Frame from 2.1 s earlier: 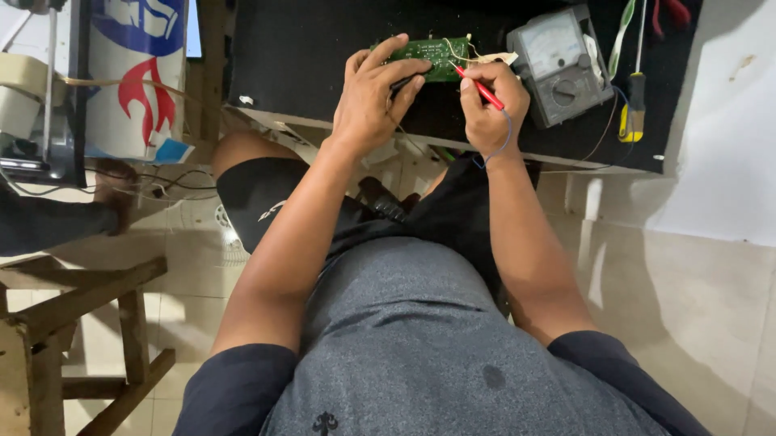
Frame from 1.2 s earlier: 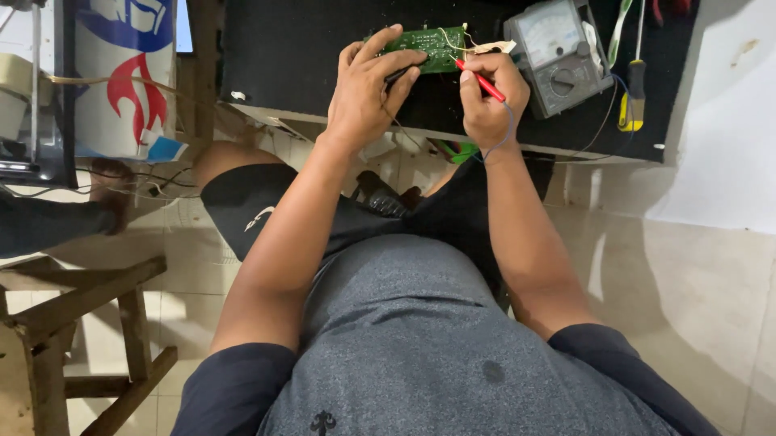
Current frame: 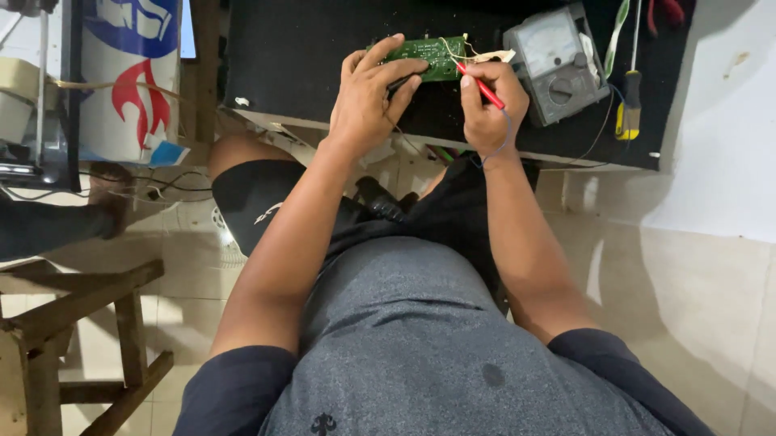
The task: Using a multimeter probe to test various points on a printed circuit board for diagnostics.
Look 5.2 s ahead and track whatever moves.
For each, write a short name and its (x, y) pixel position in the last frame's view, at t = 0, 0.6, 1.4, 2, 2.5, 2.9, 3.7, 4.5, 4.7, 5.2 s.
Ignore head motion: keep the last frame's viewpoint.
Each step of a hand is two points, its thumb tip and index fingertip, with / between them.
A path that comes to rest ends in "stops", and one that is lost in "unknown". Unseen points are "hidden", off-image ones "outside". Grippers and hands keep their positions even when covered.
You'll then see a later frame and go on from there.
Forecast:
left hand: (416, 77)/(425, 64) (417, 79)/(426, 64) (416, 79)/(426, 65) (417, 80)/(425, 67) (423, 89)/(428, 75) (429, 92)/(433, 77) (426, 90)/(433, 77) (412, 83)/(420, 71) (404, 85)/(412, 74) (404, 78)/(411, 68)
right hand: (471, 73)/(468, 70) (471, 68)/(468, 66) (471, 69)/(469, 65) (469, 80)/(469, 74) (473, 90)/(468, 85) (475, 87)/(468, 84) stops

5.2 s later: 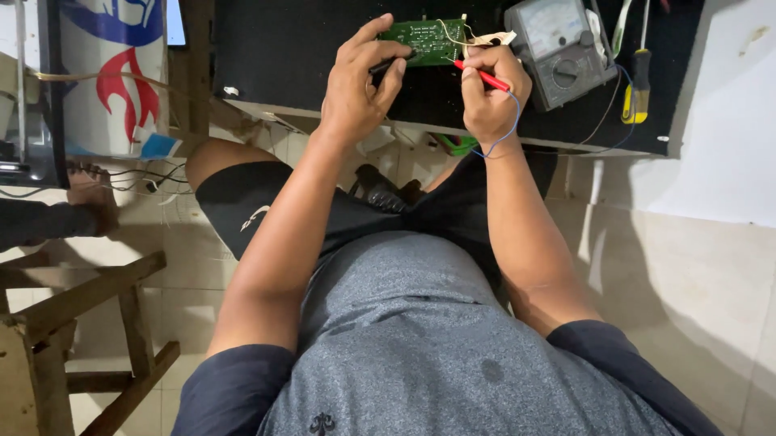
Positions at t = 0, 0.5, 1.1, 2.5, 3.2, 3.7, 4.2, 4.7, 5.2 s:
red multimeter probe: (483, 75) (483, 79) (468, 74) stops
right hand: (475, 69)/(471, 68) (473, 71)/(470, 70) (455, 65)/(452, 62) (449, 66)/(446, 65) (452, 64)/(450, 61) (451, 66)/(447, 62) (450, 64)/(448, 60) (451, 64)/(452, 59) (453, 62)/(451, 53)

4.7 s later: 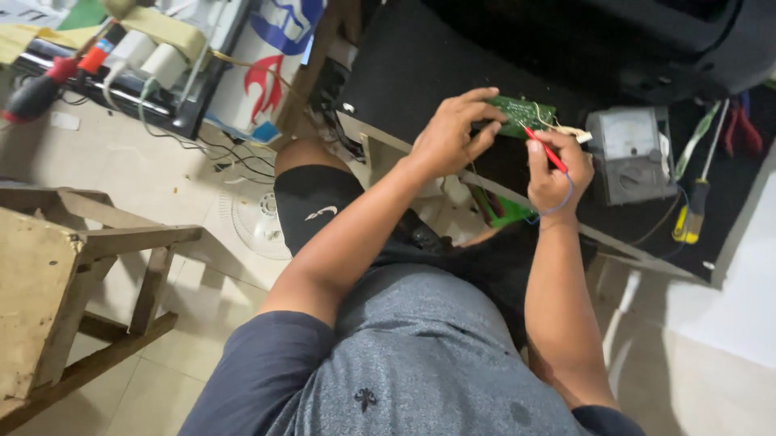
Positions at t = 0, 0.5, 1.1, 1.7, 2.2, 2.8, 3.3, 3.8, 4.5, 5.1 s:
red multimeter probe: (547, 150) (547, 149) (550, 148) (555, 148) (570, 162) (556, 150) (566, 136) (579, 149) (597, 166) (597, 167)
black multimeter probe: (481, 124) (481, 123) (475, 116) (469, 100) hidden hidden (476, 96) (491, 106) (512, 121) (516, 110)
left hand: (498, 127)/(506, 117) (499, 124)/(504, 117) (495, 117)/(502, 106) (482, 105)/(490, 81) unknown
right hand: (536, 140)/(538, 136) (538, 139)/(538, 132) (541, 139)/(541, 131) (547, 139)/(547, 131) (566, 155)/(560, 155) (545, 142)/(543, 136) (568, 131)/(565, 126) unknown

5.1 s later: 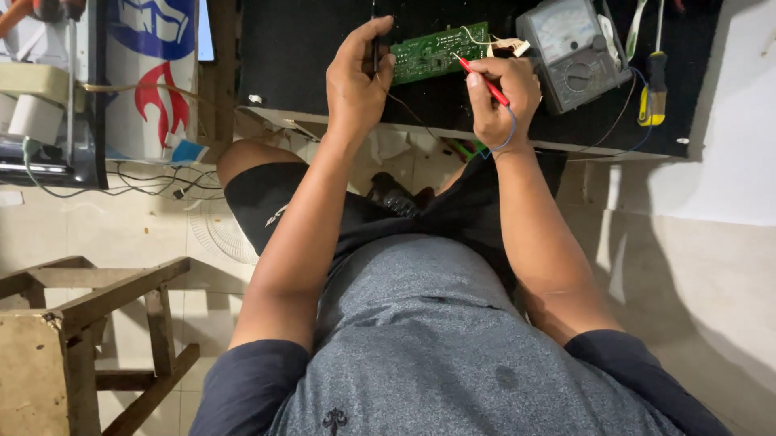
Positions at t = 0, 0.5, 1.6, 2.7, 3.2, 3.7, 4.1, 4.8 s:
red multimeter probe: (485, 82) (467, 88) (464, 82) (470, 80) (460, 89) (447, 72) (445, 76) (455, 82)
black multimeter probe: (375, 42) (376, 48) hidden (360, 56) (363, 61) (365, 41) (355, 50) (367, 60)
left hand: (389, 57)/(383, 23) (390, 52)/(385, 22) (370, 64)/(373, 71) (382, 57)/(387, 44) (386, 52)/(392, 46) (383, 32)/(386, 22) (379, 45)/(383, 35) (386, 51)/(393, 43)
right hand: (473, 76)/(470, 70) (456, 85)/(452, 76) (453, 77)/(449, 71) (455, 78)/(454, 71) (447, 82)/(445, 74) (431, 65)/(423, 53) (435, 65)/(432, 55) (441, 71)/(438, 61)

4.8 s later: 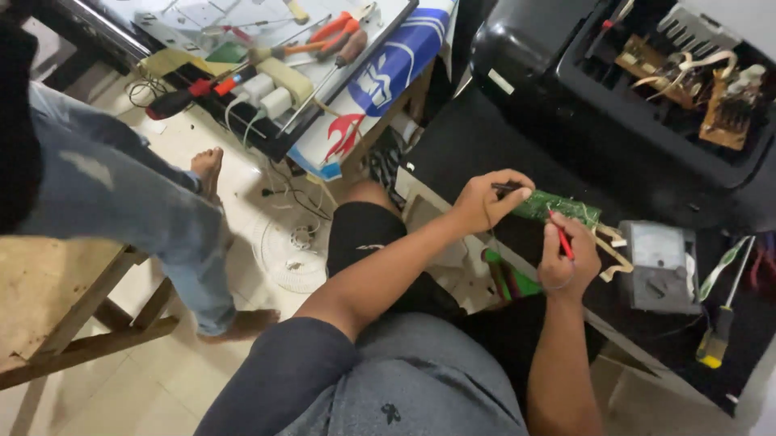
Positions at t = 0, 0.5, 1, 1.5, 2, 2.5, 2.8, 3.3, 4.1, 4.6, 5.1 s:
green printed circuit board: (557, 210) (557, 210) (557, 210) (557, 210) (557, 210) (571, 212) stops

